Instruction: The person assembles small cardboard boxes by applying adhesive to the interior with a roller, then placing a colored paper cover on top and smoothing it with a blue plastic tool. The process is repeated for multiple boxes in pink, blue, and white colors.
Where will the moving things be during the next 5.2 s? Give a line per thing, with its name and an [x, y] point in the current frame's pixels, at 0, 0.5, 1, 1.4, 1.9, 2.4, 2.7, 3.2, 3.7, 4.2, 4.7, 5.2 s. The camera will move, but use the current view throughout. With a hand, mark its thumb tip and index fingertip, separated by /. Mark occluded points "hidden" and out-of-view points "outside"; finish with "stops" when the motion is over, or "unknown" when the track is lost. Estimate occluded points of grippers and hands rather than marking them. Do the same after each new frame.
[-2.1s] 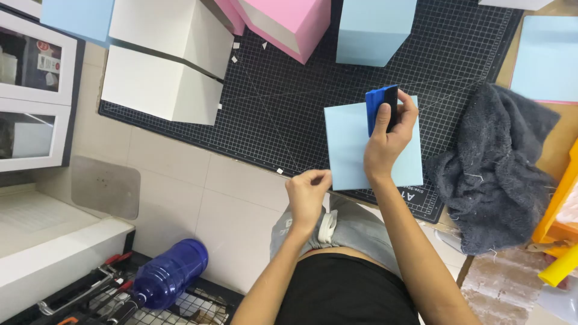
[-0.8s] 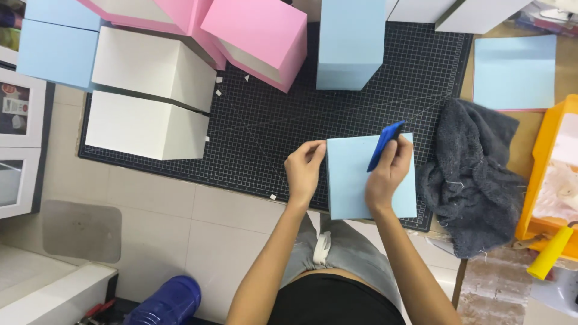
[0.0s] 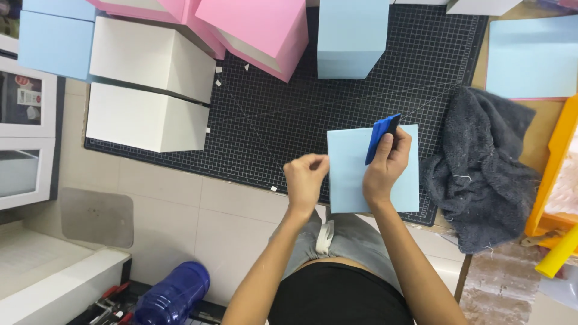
blue plastic squeegee: [383, 137] [385, 139] [404, 151] [408, 208] [404, 157] [401, 156] [401, 156] [401, 157] [404, 159] [345, 184] [380, 121] [370, 193]
left hand: [327, 157]/[329, 156] [331, 193]/[334, 193] [316, 205]/[317, 210] [341, 143]/[338, 130] [335, 130]/[336, 127] [338, 122]/[340, 122] [336, 127]/[338, 125] [329, 160]/[331, 158] [319, 206]/[320, 206] [339, 196]/[315, 138] [340, 201]/[338, 146] [338, 154]/[348, 142]
right hand: [393, 134]/[388, 129] [396, 137]/[390, 131] [416, 151]/[413, 141] [421, 206]/[407, 197] [416, 155]/[404, 144] [417, 156]/[404, 145] [415, 154]/[404, 146] [416, 156]/[405, 148] [415, 159]/[406, 150] [345, 190]/[349, 174] [388, 133]/[383, 104] [364, 219]/[377, 196]

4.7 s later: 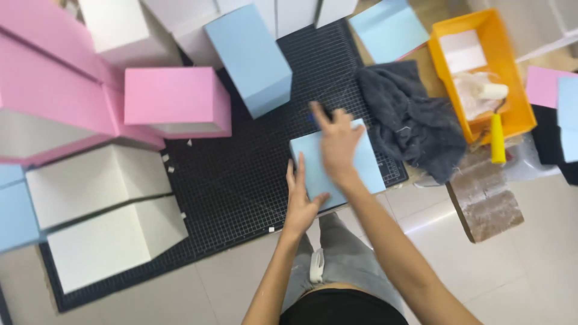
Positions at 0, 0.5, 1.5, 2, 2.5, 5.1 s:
light blue covered box: [337, 165] [337, 157] [339, 152] [341, 154] [299, 47] [299, 47]
blue plastic squeegee: [318, 117] [347, 175] [410, 148] [419, 165] [429, 150] [416, 129]
glue roller with yellow handle: [496, 118] [496, 118] [496, 118] [496, 118] [496, 118] [572, 82]
left hand: [328, 193]/[300, 152] [304, 156]/[305, 144] [322, 159]/[284, 138] [326, 162]/[286, 141] [295, 159]/[278, 154] unknown
right hand: [329, 123]/[313, 104] [356, 198]/[352, 173] [410, 155]/[417, 138] [427, 173]/[425, 160] [420, 151]/[421, 149] [496, 113]/[506, 100]

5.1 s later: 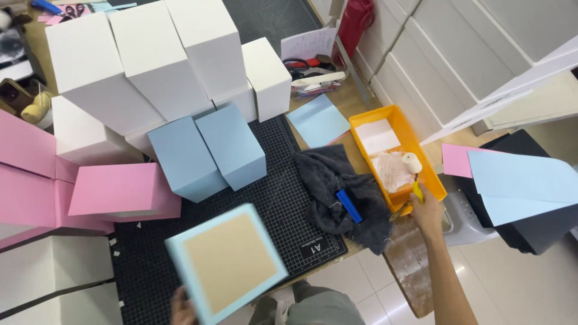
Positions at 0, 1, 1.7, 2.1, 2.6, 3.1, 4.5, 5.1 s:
glue roller with yellow handle: [416, 183] [413, 168] [401, 163] [270, 307] [266, 292] [249, 247] [201, 299] [262, 258]
right hand: [410, 193]/[418, 181] [413, 178]/[409, 168] [408, 169]/[405, 161] outside/[286, 300] [290, 304]/[283, 283] [276, 264]/[269, 246] [236, 317]/[231, 296] [287, 277]/[287, 256]

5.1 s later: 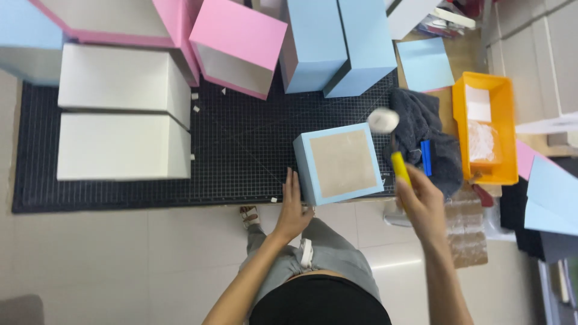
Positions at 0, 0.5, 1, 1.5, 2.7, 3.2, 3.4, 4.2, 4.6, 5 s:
light blue box with bare cardboard panel: [340, 165] [328, 190] [329, 190] [325, 187] [329, 184] [376, 190] [372, 181] [357, 172] stops
glue roller with yellow handle: [396, 153] [365, 186] [344, 220] [388, 206] [369, 147] [418, 152] [425, 155] [396, 164] [410, 189] [397, 204]
left hand: [312, 207]/[296, 170] [282, 223]/[277, 212] [285, 218]/[292, 213] [280, 216]/[287, 209] [282, 216]/[288, 212] [326, 222]/[332, 208] [334, 215]/[335, 210] [340, 207]/[340, 203] stops
right hand: [397, 183]/[400, 166] [385, 208]/[378, 189] [372, 228]/[358, 218] [409, 211]/[391, 203] [395, 151]/[378, 141] [433, 169]/[424, 155] [438, 175]/[431, 160] [411, 183]/[402, 168] [430, 208]/[418, 193] [416, 227]/[407, 211]

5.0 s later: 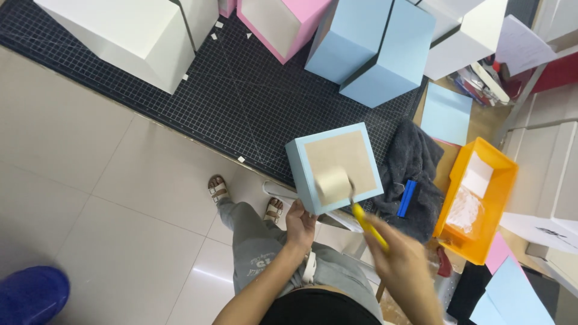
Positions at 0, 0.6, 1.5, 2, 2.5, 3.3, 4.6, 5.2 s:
light blue box with bare cardboard panel: [336, 168] [335, 169] [328, 147] [326, 147] [326, 147] [326, 147] [322, 149] [320, 148]
glue roller with yellow handle: [355, 207] [357, 160] [466, 234] stops
light blue square paper sheet: [446, 114] [446, 114] [446, 114] [450, 109] [462, 104] [328, 152] [320, 153] [318, 154]
left hand: [303, 203]/[304, 200] [305, 210]/[300, 204] [268, 170]/[273, 168] unknown
right hand: [363, 238]/[361, 219] [360, 185]/[361, 168] [444, 123]/[473, 114] [441, 112]/[482, 105] [490, 115]/[495, 107] [364, 154]/[368, 154] [353, 134]/[360, 129] [351, 134]/[357, 130]

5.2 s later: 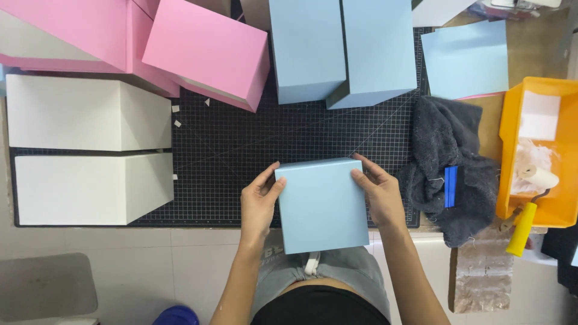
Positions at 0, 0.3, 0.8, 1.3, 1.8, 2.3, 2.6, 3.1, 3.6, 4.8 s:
light blue box with bare cardboard panel: [322, 204] [319, 204] [322, 204] [326, 199] [325, 200] [317, 186] [323, 193] [315, 189] [322, 185] [312, 188]
blue plastic squeegee: [450, 186] [450, 186] [450, 186] [450, 186] [450, 186] [449, 179] [408, 202] [352, 213] [300, 209] [272, 145]
light blue square paper sheet: [323, 208] [320, 208] [322, 205] [326, 200] [325, 200] [317, 186] [323, 193] [318, 187] [324, 185] [315, 188]
left hand: [286, 180]/[278, 163] [285, 179]/[278, 162] [296, 218]/[276, 186] [303, 239]/[284, 199] [299, 236]/[282, 199] [299, 232]/[271, 192] [336, 182]/[344, 157] [350, 183]/[365, 157] [342, 168]/[360, 149] [307, 253]/[317, 233]
right hand: [349, 174]/[355, 159] [349, 173]/[354, 158] [348, 223]/[358, 185] [351, 236]/[361, 195] [350, 235]/[361, 196] [450, 179]/[471, 171] [415, 210]/[428, 191] [341, 220]/[354, 214] [319, 224]/[321, 211] [287, 151]/[270, 152]

